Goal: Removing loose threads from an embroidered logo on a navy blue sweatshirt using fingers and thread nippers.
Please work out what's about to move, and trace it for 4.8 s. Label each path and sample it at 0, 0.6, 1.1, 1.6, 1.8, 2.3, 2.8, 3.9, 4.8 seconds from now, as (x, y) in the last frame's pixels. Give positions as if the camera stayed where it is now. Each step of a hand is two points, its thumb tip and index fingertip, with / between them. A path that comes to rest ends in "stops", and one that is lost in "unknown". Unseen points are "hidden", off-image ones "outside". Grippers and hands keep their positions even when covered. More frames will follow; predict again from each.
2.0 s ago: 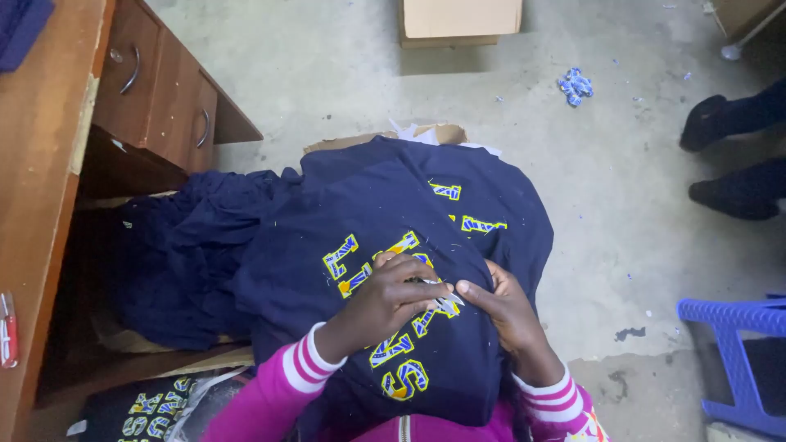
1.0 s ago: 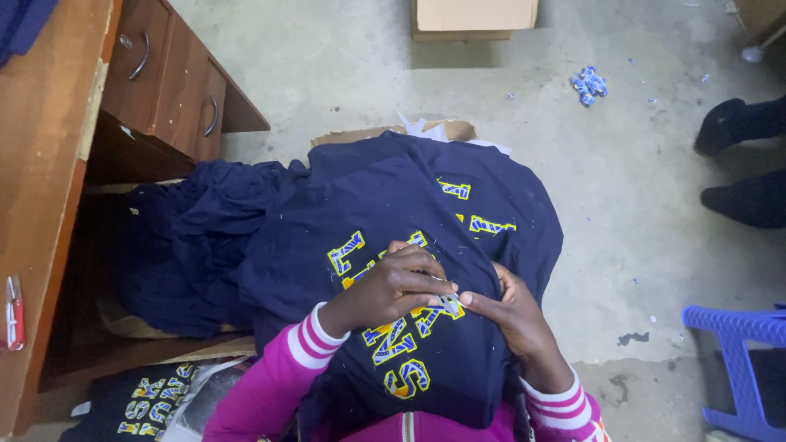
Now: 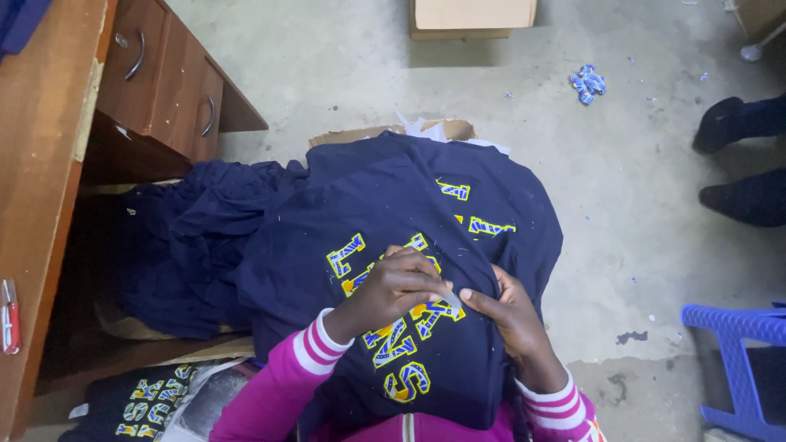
small metal thread nippers: (447, 296) (440, 298) (448, 301) (451, 304) (448, 300) (423, 299) (431, 289) (433, 295) (441, 303)
left hand: (438, 293)/(449, 292) (431, 295)/(441, 290) (441, 304)/(453, 298) (446, 301)/(456, 303) (446, 301)/(455, 299) (425, 310)/(424, 288) (429, 297)/(431, 283) (428, 298)/(430, 285) (442, 317)/(438, 299)

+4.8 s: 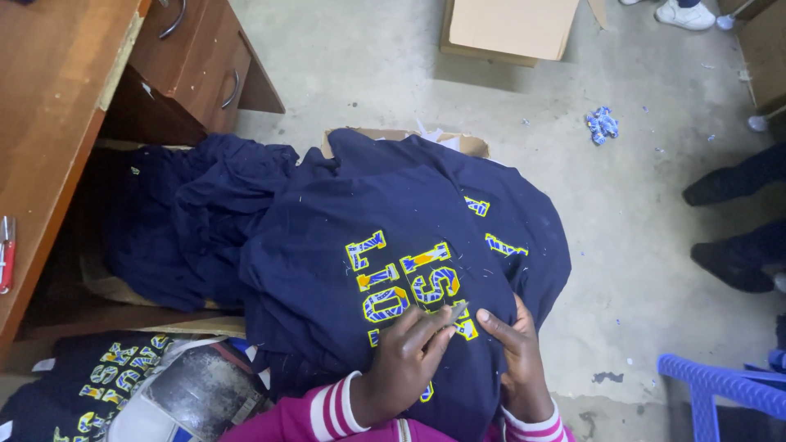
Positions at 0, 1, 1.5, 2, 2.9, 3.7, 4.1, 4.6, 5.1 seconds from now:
small metal thread nippers: (452, 314) (439, 310) (438, 311) (422, 319) (405, 310) (413, 321) (416, 319) (405, 325) (406, 322)
left hand: (450, 328)/(449, 310) (438, 325)/(437, 303) (435, 321)/(439, 304) (424, 332)/(422, 309) (411, 318)/(412, 297) (412, 335)/(411, 314) (411, 330)/(415, 314) (403, 337)/(401, 318) (408, 335)/(403, 315)
right hand: (478, 311)/(479, 281) (487, 316)/(482, 290) (476, 322)/(464, 282) (458, 320)/(454, 281) (482, 321)/(475, 307) (487, 314)/(461, 304) (488, 313)/(464, 303) stops

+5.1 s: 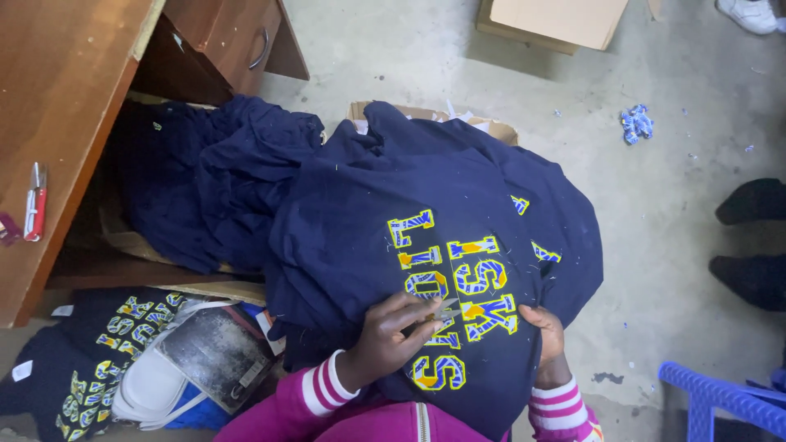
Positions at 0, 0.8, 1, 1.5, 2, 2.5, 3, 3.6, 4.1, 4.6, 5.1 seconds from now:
small metal thread nippers: (441, 309) (455, 309) (430, 287) (439, 281) (435, 264) (441, 256) (451, 278) (452, 274) (455, 272) (459, 274) (466, 283)
left hand: (441, 322)/(439, 302) (450, 322)/(455, 300) (431, 298)/(432, 278) (440, 294)/(440, 273) (437, 281)/(436, 257) (440, 266)/(443, 250) (451, 290)/(452, 270) (448, 285)/(453, 265) (451, 281)/(458, 263) (453, 281)/(459, 271) (459, 293)/(470, 281)
right hand: (520, 308)/(490, 297) (495, 280)/(477, 277) (492, 284)/(472, 281) (492, 285)/(474, 282) (496, 295)/(489, 293) (495, 293)/(472, 278) (496, 281)/(486, 259) (497, 284)/(480, 271) (499, 291)/(493, 270) (503, 288)/(498, 265) (495, 296)/(494, 279)

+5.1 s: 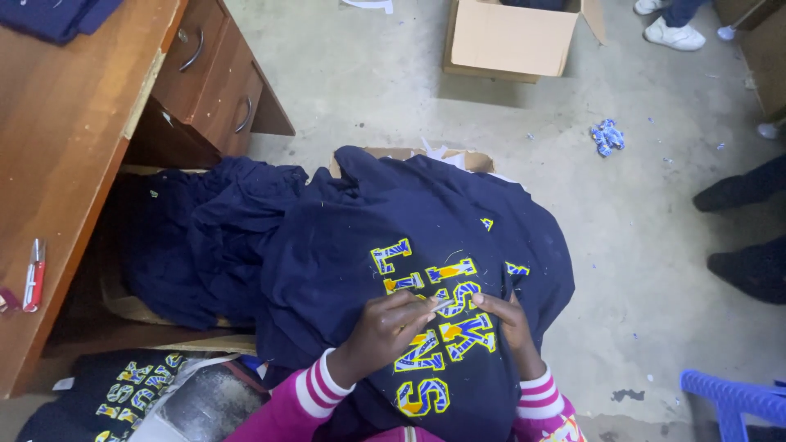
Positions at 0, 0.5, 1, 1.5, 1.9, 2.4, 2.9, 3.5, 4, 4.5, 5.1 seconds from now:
small metal thread nippers: (436, 304) (443, 289) (448, 289) (454, 289) (453, 290) (451, 278) (455, 273) (424, 255) (390, 279) (403, 283) (403, 289)
left hand: (431, 315)/(438, 302) (443, 304)/(444, 284) (444, 303)/(449, 284) (447, 301)/(453, 285) (446, 300)/(453, 289) (448, 293)/(452, 272) (450, 283)/(454, 265) (421, 265)/(422, 247) (390, 293)/(390, 274) (397, 300)/(398, 282) (397, 303)/(397, 285)
right hand: (479, 317)/(476, 300) (477, 314)/(474, 299) (468, 296)/(468, 270) (474, 296)/(486, 276) (472, 296)/(501, 283) (472, 298)/(472, 276) (470, 302)/(472, 276) (480, 297)/(469, 297) (490, 299)/(467, 296) (493, 299)/(471, 298) (497, 300)/(471, 302)

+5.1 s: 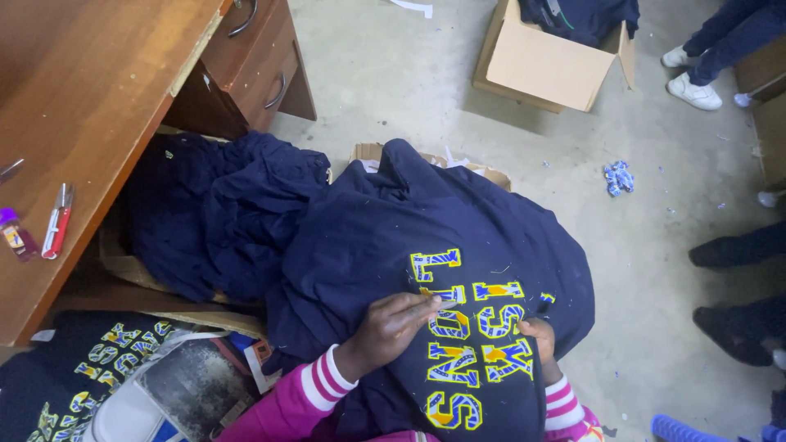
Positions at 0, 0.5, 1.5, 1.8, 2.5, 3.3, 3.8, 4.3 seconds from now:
navy sweatshirt with embroidered ISK LIONS logo: (430, 302) (427, 301) (424, 301) (424, 301) (426, 302) (423, 303) (413, 306) (424, 299)
small metal thread nippers: (442, 303) (449, 307) (445, 304) (445, 302) (450, 297) (460, 360) (475, 397) (452, 388)
left hand: (433, 315)/(439, 299) (444, 318)/(448, 297) (442, 317)/(447, 295) (439, 316)/(445, 295) (441, 313)/(446, 292) (459, 388)/(477, 344) (453, 402)/(501, 392) (458, 399)/(481, 390)
right hand: (512, 325)/(484, 322) (510, 327)/(484, 323) (508, 324)/(488, 320) (507, 324)/(485, 319) (511, 323)/(485, 318) (510, 312)/(494, 296) (478, 285)/(511, 309) (518, 288)/(524, 298)

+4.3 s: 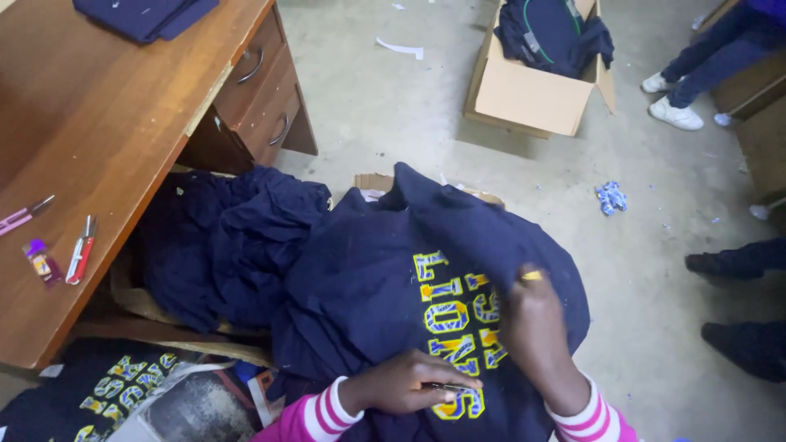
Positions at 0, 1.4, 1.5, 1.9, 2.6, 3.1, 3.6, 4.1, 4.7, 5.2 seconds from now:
small metal thread nippers: (450, 387) (387, 289) (412, 301) (417, 315) (417, 316) (417, 330) stops
left hand: (456, 396)/(478, 387) (398, 282)/(399, 260) (422, 317)/(410, 278) (411, 326)/(416, 303) (413, 323)/(421, 304) (415, 347)/(414, 320) (416, 346)/(413, 317) (418, 342)/(420, 322) (411, 339)/(411, 319) (417, 345)/(414, 319)
right hand: (508, 291)/(514, 301) (491, 298)/(468, 303) (489, 304)/(465, 298) (493, 304)/(467, 303) (497, 304)/(475, 303) stops

